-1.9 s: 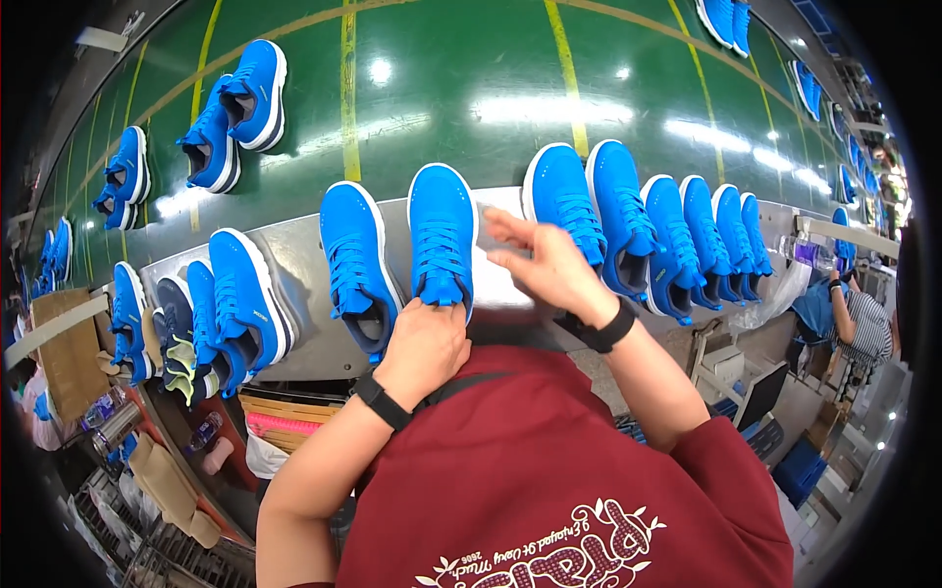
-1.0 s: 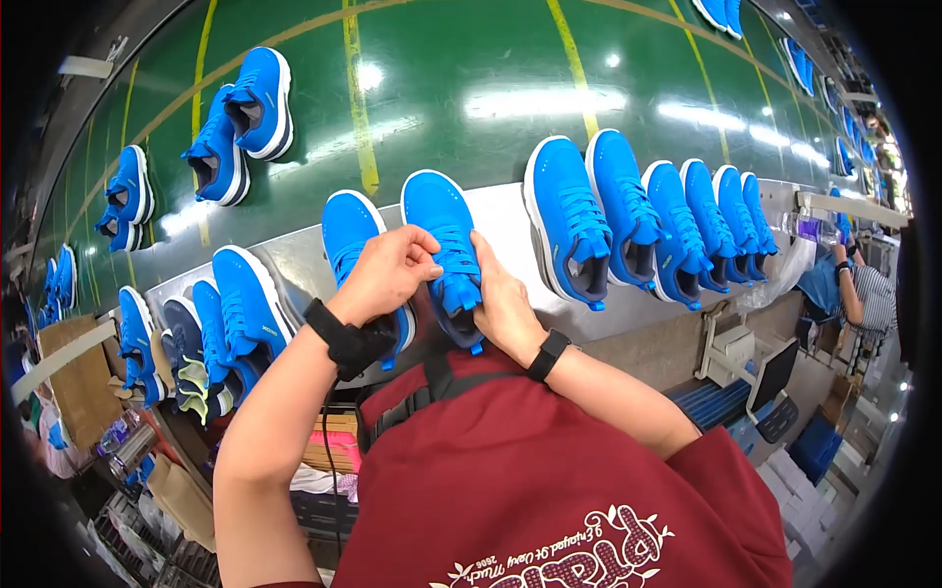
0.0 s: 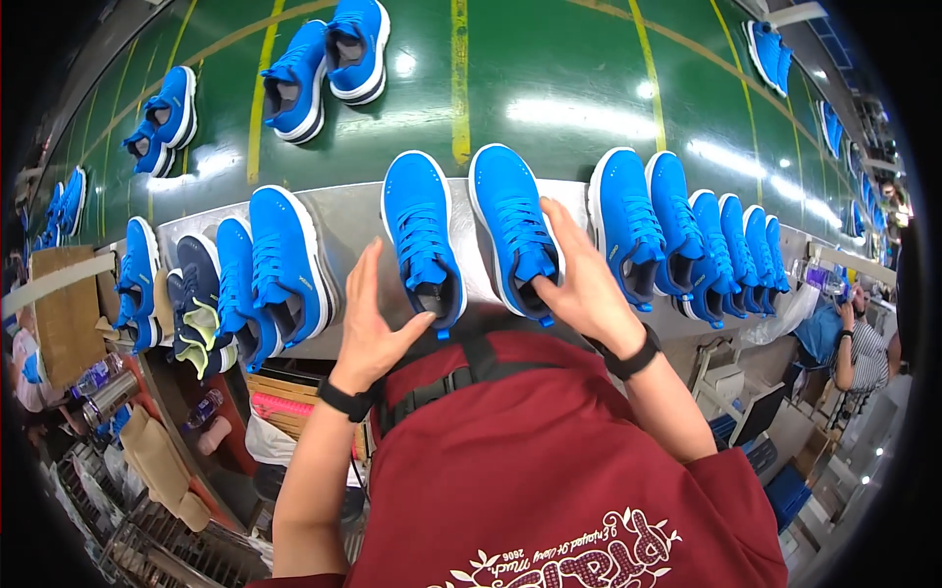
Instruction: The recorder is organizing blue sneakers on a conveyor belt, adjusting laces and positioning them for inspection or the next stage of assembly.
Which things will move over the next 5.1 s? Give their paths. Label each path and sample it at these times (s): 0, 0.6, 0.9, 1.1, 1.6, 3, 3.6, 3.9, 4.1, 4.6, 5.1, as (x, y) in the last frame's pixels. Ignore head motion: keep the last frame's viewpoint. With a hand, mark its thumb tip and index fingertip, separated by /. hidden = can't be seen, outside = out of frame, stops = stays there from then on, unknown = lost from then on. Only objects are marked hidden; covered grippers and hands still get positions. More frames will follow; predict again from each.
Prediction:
blue sneaker with white sole: (422, 240) (409, 237) (415, 235) (415, 233) (414, 232) (420, 235) (431, 244) (486, 252) (501, 259) (493, 237) (505, 254)
blue sneaker with white sole: (514, 229) (508, 221) (508, 221) (508, 221) (508, 221) (508, 221) (508, 221) (554, 231) (560, 232) (580, 237) (580, 237)
left hand: (428, 318)/(375, 243) (438, 276)/(385, 212) (433, 280)/(400, 212) (431, 283)/(418, 221) (433, 289)/(410, 211) (439, 290)/(389, 202) (409, 279)/(427, 220) (461, 280)/(474, 223) (489, 298)/(455, 225) (462, 268)/(451, 216) (498, 348)/(484, 307)
right hand: (544, 262)/(544, 200) (451, 259)/(452, 228) (456, 255)/(454, 215) (472, 197)/(468, 157) (471, 284)/(475, 240) (460, 185)/(480, 152) (587, 287)/(586, 270) (584, 281)/(581, 264) (574, 285)/(569, 265) (628, 274)/(625, 258) (634, 287)/(628, 273)

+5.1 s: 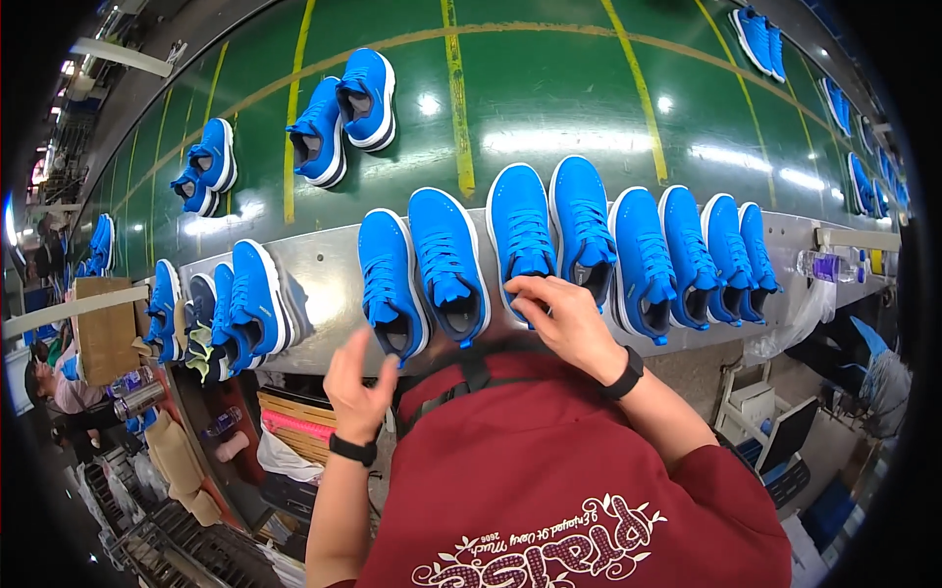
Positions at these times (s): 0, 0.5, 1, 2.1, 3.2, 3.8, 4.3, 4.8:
blue sneaker with white sole: (391, 282) (384, 243) outside (464, 9) hidden hidden hidden hidden
blue sneaker with white sole: (449, 265) (454, 243) (553, 16) (543, 22) hidden hidden hidden hidden
blue sneaker with white sole: (318, 132) (318, 132) (318, 132) (330, 209) (322, 268) stops
blue sneaker with white sole: (368, 100) (368, 100) (368, 100) (384, 187) (419, 273) (417, 281) (409, 275) (430, 259)
left hand: (394, 367)/(368, 329) (441, 334)/(422, 300) (545, 77)/(536, 45) (374, 249)/(360, 228) (395, 285)/(392, 272) (383, 292)/(386, 275) (399, 337)/(387, 277) (305, 317)/(287, 293)
right hand: (519, 304)/(510, 290) (538, 279)/(534, 264) (526, 288)/(521, 270) (445, 292)/(446, 265) (431, 313)/(440, 255) (436, 321)/(439, 259) (436, 316)/(434, 255) (448, 299)/(454, 238)

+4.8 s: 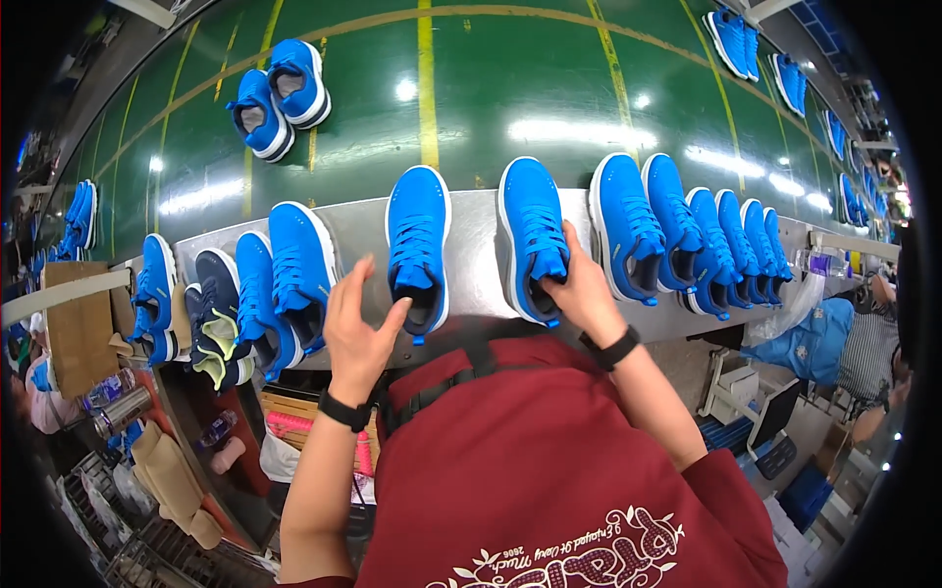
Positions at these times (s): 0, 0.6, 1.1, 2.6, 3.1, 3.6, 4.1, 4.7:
blue sneaker with white sole: (418, 247) (415, 250) (412, 251) (409, 251) (417, 256) (431, 252) (490, 228) (591, 28)
blue sneaker with white sole: (533, 238) (535, 234) (535, 234) (535, 234) (535, 234) (535, 234) (554, 237) (625, 45)
blue sneaker with white sole: (627, 228) (627, 228) (627, 228) (627, 228) (627, 228) (627, 228) (614, 221) (583, 231)
blue sneaker with white sole: (671, 220) (671, 220) (671, 220) (671, 220) (671, 220) (671, 220) (680, 224) (620, 227)
left hand: (403, 298)/(381, 268) (392, 296)/(389, 247) (406, 272)/(411, 254) (424, 290)/(388, 224) (424, 298)/(396, 225) (434, 343)/(449, 301) (519, 323)/(517, 289) (610, 81)/(584, 53)
right hand: (555, 280)/(568, 219) (445, 295)/(453, 231) (455, 302)/(453, 237) (434, 281)/(422, 242) (446, 249)/(453, 213) (604, 289)/(603, 272) (662, 294)/(661, 280) (654, 257)/(664, 235)

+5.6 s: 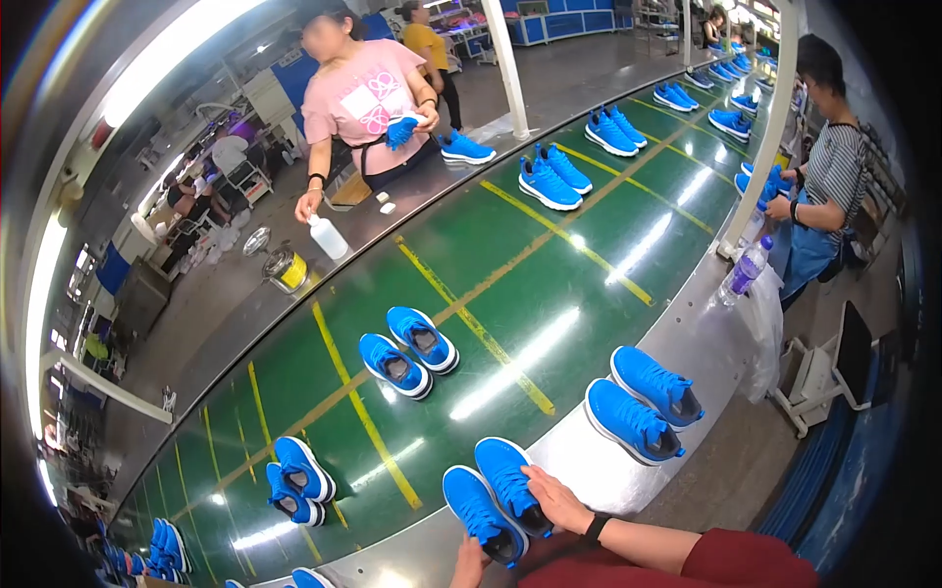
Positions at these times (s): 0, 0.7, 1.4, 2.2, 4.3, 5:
blue sneaker with white sole: (293, 495) (293, 495) (347, 531) (390, 576) (402, 580) (408, 578)
blue sneaker with white sole: (303, 469) (303, 469) (378, 515) (421, 545) (399, 567) (399, 567)
blue sneaker with white sole: (483, 514) (534, 488) stops
blue sneaker with white sole: (515, 482) (571, 458) stops
left hand: (472, 531)/(462, 520) (405, 526)/(381, 507) (399, 551)/(381, 543) (470, 584)/(461, 577) outside outside/(381, 562)
right hand: (532, 485)/(526, 468) (552, 476)/(544, 465) (436, 535)/(435, 529) (439, 563)/(429, 546) outside/(413, 564) (414, 587)/(413, 573)

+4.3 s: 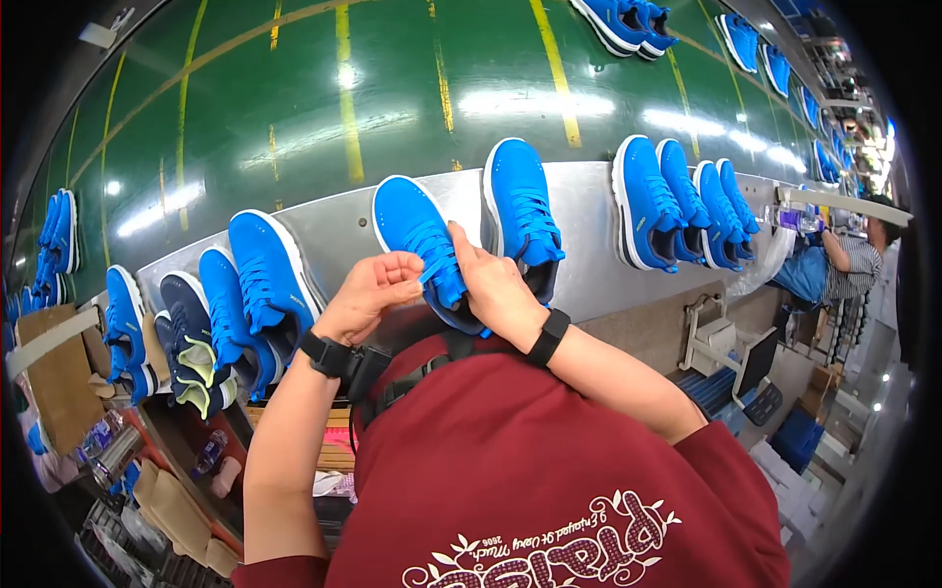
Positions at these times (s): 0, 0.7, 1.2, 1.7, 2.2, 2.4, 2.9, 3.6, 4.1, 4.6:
blue sneaker with white sole: (424, 250) (437, 246) (437, 246) (437, 245) (422, 235) (431, 212) outside outside stops
blue sneaker with white sole: (523, 213) (523, 213) (523, 213) (523, 213) (527, 211) (526, 214) (603, 1) (584, 27) stops
blue sneaker with white sole: (645, 203) (645, 203) (645, 203) (645, 203) (645, 203) (645, 203) (645, 203) (595, 203) (505, 217) (491, 224)
left hand: (420, 282)/(422, 262) (454, 290)/(419, 206) unknown
right hand: (468, 286)/(458, 225) (469, 261)/(469, 238) (469, 267)/(451, 230) (565, 184)/(561, 154) (538, 256)/(532, 223) (598, 276)/(592, 244) (720, 215)/(714, 200) (652, 225)/(654, 198) (518, 259)/(539, 196) (517, 259)/(524, 201)

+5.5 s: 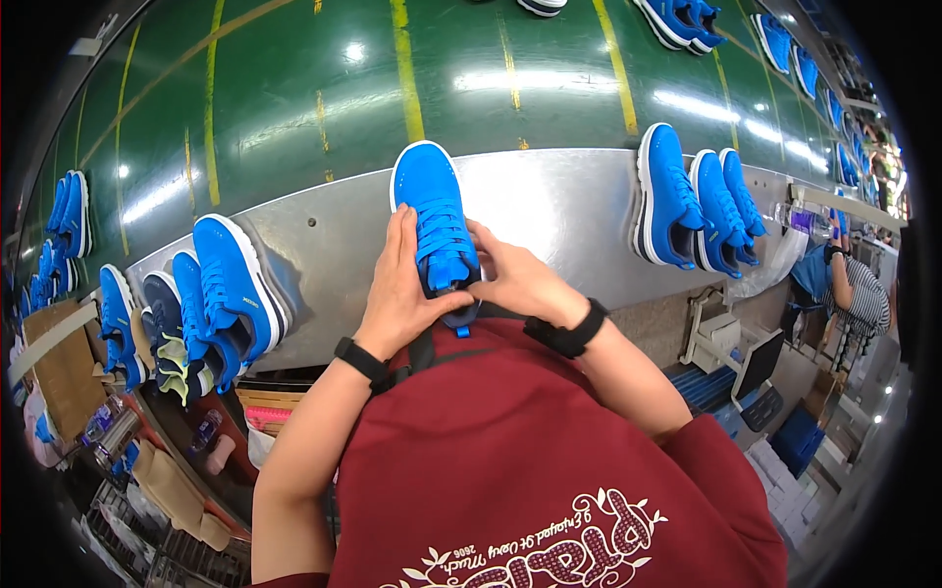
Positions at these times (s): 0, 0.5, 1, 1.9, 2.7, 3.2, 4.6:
left hand: (456, 293)/(413, 210) (454, 285)/(401, 206) (456, 288)/(409, 208) (413, 255)/(410, 214) (404, 224)/(416, 209) (462, 292)/(447, 214) (440, 282)/(398, 220)
right hand: (472, 277)/(462, 216) (470, 247)/(463, 224) (471, 241)/(463, 194) (463, 278)/(482, 195) (452, 276)/(472, 203) (465, 272)/(472, 198) (628, 237)/(668, 199)

